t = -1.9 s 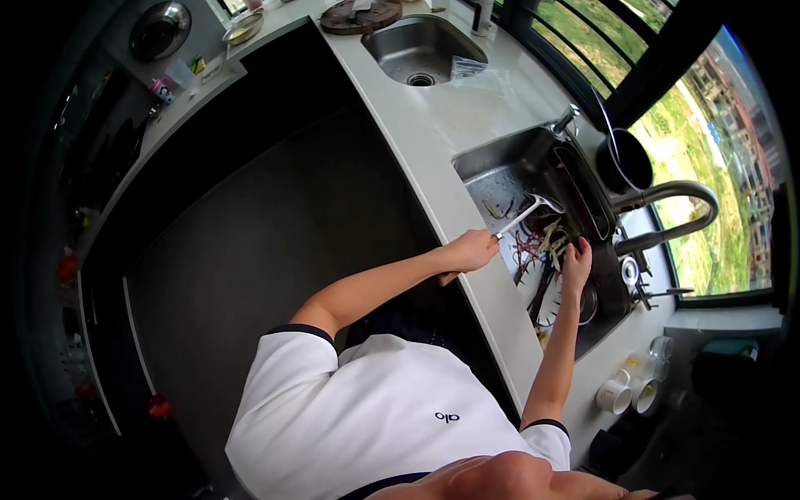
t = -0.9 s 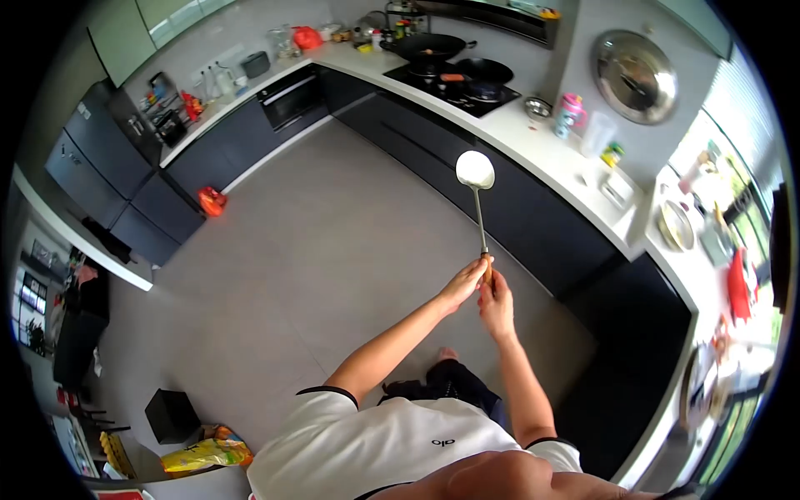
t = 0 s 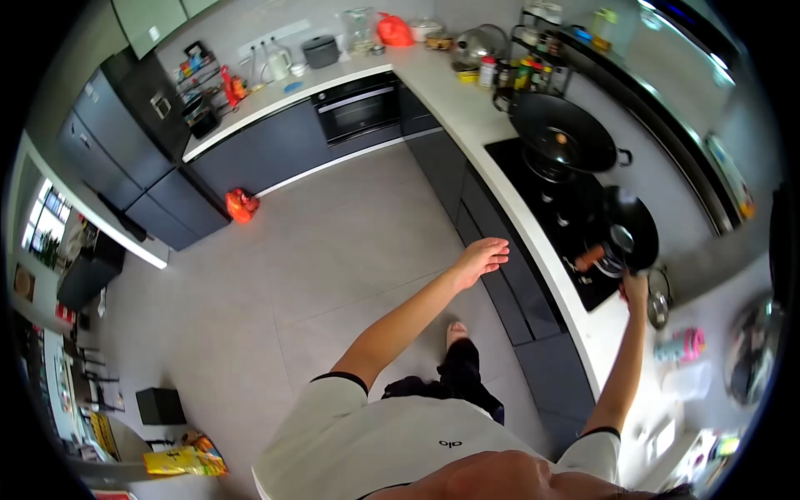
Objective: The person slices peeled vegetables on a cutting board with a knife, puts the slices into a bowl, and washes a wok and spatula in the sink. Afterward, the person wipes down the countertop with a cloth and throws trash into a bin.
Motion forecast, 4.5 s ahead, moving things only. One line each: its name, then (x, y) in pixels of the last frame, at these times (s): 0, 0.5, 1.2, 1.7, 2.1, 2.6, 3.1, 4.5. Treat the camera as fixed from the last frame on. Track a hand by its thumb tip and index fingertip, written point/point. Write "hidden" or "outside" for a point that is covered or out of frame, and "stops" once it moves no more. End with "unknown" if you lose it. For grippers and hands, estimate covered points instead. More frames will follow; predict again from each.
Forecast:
metal spatula with wooden handle: (624, 256) (614, 241) hidden hidden hidden hidden (614, 247) (614, 247)
blue cloth: (292, 86) (292, 86) (292, 86) (288, 85) (299, 77) (346, 90) (369, 184) (639, 452)
left hand: (501, 243)/(507, 244) (408, 143)/(412, 145) (290, 99)/(293, 100) (274, 103)/(277, 105) (286, 89)/(290, 94) (343, 84)/(347, 91) (373, 175)/(374, 183) (646, 311)/(637, 302)
right hand: (624, 267)/(625, 284) (618, 233)/(629, 239) (329, 74)/(327, 71) (292, 87)/(288, 82) (299, 73)/(298, 74) (352, 79)/(354, 82) (358, 174)/(379, 190) (648, 450)/(647, 455)

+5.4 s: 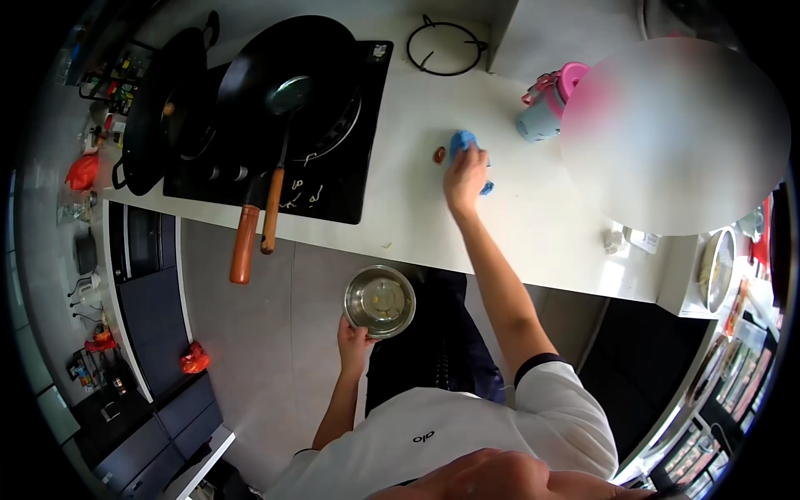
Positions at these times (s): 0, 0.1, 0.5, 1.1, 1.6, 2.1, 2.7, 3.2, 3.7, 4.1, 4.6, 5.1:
blue cloth: (466, 155) (480, 130) (440, 122) (375, 262) (455, 176) (394, 228) (373, 254) (382, 258) (343, 211) (333, 226) (319, 205) (314, 216)
small steel bowl: (379, 301) (366, 301) (353, 284) (351, 294) (350, 297) (331, 299) (335, 293) (359, 285) (296, 298) (257, 281) (245, 279) (237, 282)
red food scrap: (439, 155) (439, 155) (439, 155) (404, 233) (379, 289) (369, 288) (374, 281) (395, 272) (343, 282) (295, 265) (288, 265) (285, 264)
left hand: (365, 327)/(361, 309) (360, 324)/(354, 307) (363, 302)/(357, 284) (363, 302)/(359, 283) (365, 306)/(362, 287) (356, 304)/(354, 285) (361, 297)/(356, 278) (379, 289)/(375, 274) (333, 299)/(330, 287) (290, 282)/(286, 270) (283, 282)/(278, 269) (278, 282)/(273, 269)
right hand: (461, 152)/(470, 141) (480, 134)/(488, 127) (429, 126)/(426, 114) (376, 276)/(364, 263) (455, 181)/(449, 169) (401, 225)/(395, 216) (386, 257)/(376, 245) (394, 270)/(383, 257) (348, 197)/(342, 184) (295, 217)/(286, 206) (318, 180)/(315, 170) (312, 195)/(301, 185)

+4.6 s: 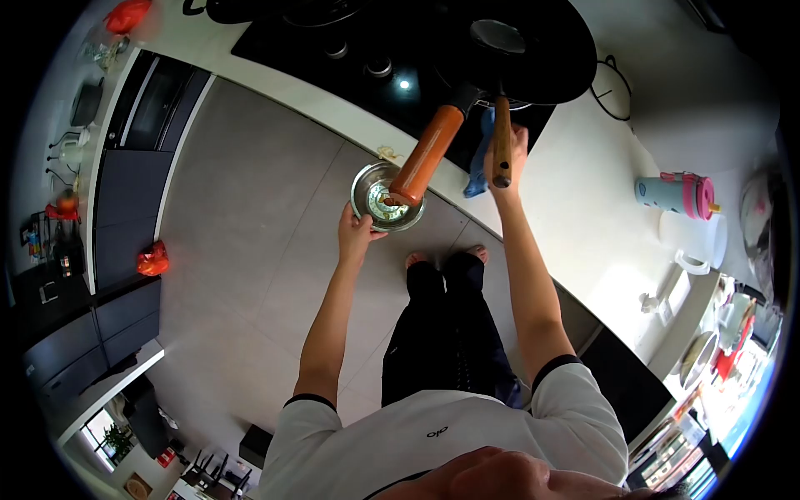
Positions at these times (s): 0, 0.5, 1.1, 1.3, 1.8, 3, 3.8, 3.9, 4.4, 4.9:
blue cloth: (481, 156) (467, 163) (380, 156) (380, 206) (434, 186) (655, 320) (624, 305) (643, 283) (582, 336) (633, 322)
small steel bowl: (388, 196) (382, 195) (379, 193) (375, 194) (431, 230) (580, 334) (561, 317) (560, 316) (555, 324) (579, 336)
crumpled white tissue: (649, 302) (649, 302) (649, 302) (649, 302) (649, 302) (649, 302) (617, 292) (618, 293) (611, 317) (604, 338)
red food scrap: (390, 201) (388, 198) (385, 196) (399, 206) (432, 230) (571, 332) (553, 315) (553, 313) (563, 324) (571, 334)
left hand: (369, 217)/(365, 199) (365, 215)/(362, 196) (361, 214)/(356, 192) (363, 217)/(356, 194) (410, 248)/(408, 227) (573, 340)/(577, 329) (553, 325)/(558, 310) (553, 323)/(559, 310) (545, 330)/(551, 316) (572, 343)/(576, 331)
right hand: (499, 133)/(498, 122) (476, 142)/(473, 126) (388, 169)/(376, 154) (388, 194)/(370, 184) (434, 218)/(429, 209) (643, 331)/(655, 320) (624, 312)/(627, 305) (637, 294)/(643, 283) (585, 340)/(584, 339) (626, 334)/(629, 328)

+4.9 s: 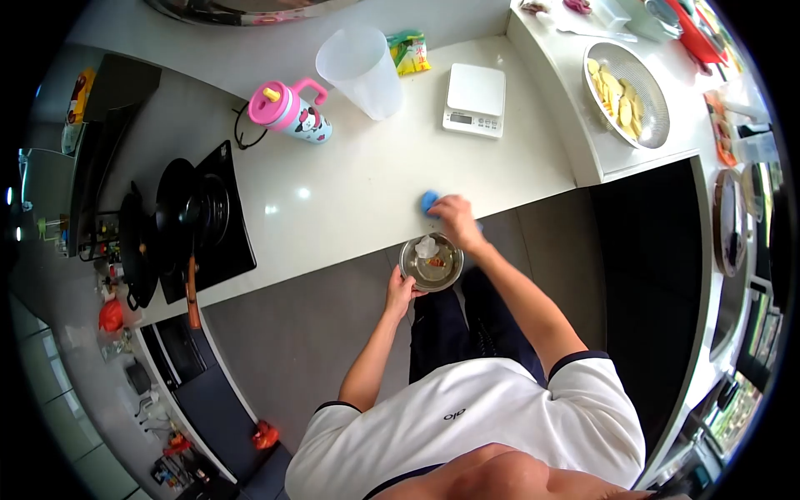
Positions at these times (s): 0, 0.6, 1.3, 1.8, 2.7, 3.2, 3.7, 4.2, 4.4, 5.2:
blue cloth: (431, 204) (371, 159) (613, 219) (735, 236) (737, 192) (725, 166) (726, 157) (729, 154) stops
small steel bowl: (431, 261) (421, 265) (548, 232) (717, 202) (711, 148) stops
crumpled white tissue: (426, 247) (412, 252) (561, 212) (723, 196) (711, 150) stops
silver table knife: (598, 35) (598, 35) (598, 35) (613, 37) (643, 58) (701, 97) (710, 112) (704, 133) (700, 128) (682, 72)
orange food packet: (720, 129) (720, 129) (720, 129) (720, 129) (720, 129) (720, 132) (724, 135) (719, 131) (716, 136) (707, 103)
red food scrap: (435, 262) (426, 265) (543, 236) (707, 205) (702, 151) stops
left hand: (412, 279)/(412, 264) (410, 282)/(405, 272) (531, 242)/(536, 219) (659, 63)/(648, 52) (679, 65)/(674, 61) (722, 121)/(709, 94) (729, 120)/(728, 110) (716, 143)/(721, 126) (714, 130)/(717, 121) (704, 98)/(701, 87)
right hand: (443, 218)/(433, 212) (376, 163)/(359, 164) (613, 214)/(609, 214) (736, 227)/(733, 221) (741, 190)/(741, 192) (731, 151)/(729, 157) (732, 143)/(728, 144) (734, 144)/(730, 143) (731, 146)/(729, 146) (713, 149)/(712, 145)

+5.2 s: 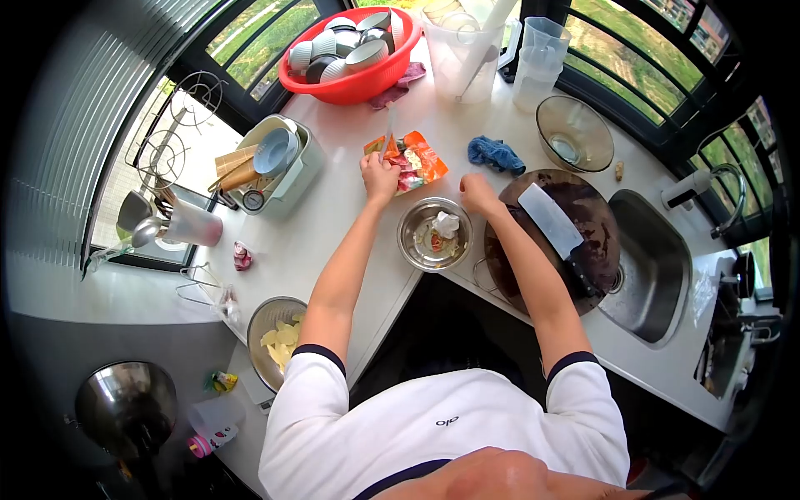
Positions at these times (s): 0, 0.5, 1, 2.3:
small steel bowl: (435, 234) (433, 236) (576, 337) outside
crumpled white tissue: (445, 225) (445, 225) hidden outside
silver table knife: (388, 132) (346, 174) (538, 367) (676, 488)
orange food packet: (408, 162) (394, 199) (579, 305) (661, 490)
brown eggshell: hidden (364, 209) (546, 296) hidden
brown eggshell: hidden (424, 238) hidden outside
left hand: (395, 169)/(383, 159) (374, 210)/(361, 200) (557, 306)/(556, 278) (666, 485)/(670, 482)
right hand: (463, 196)/(461, 189) (463, 227)/(464, 217) (595, 345)/(599, 336) outside

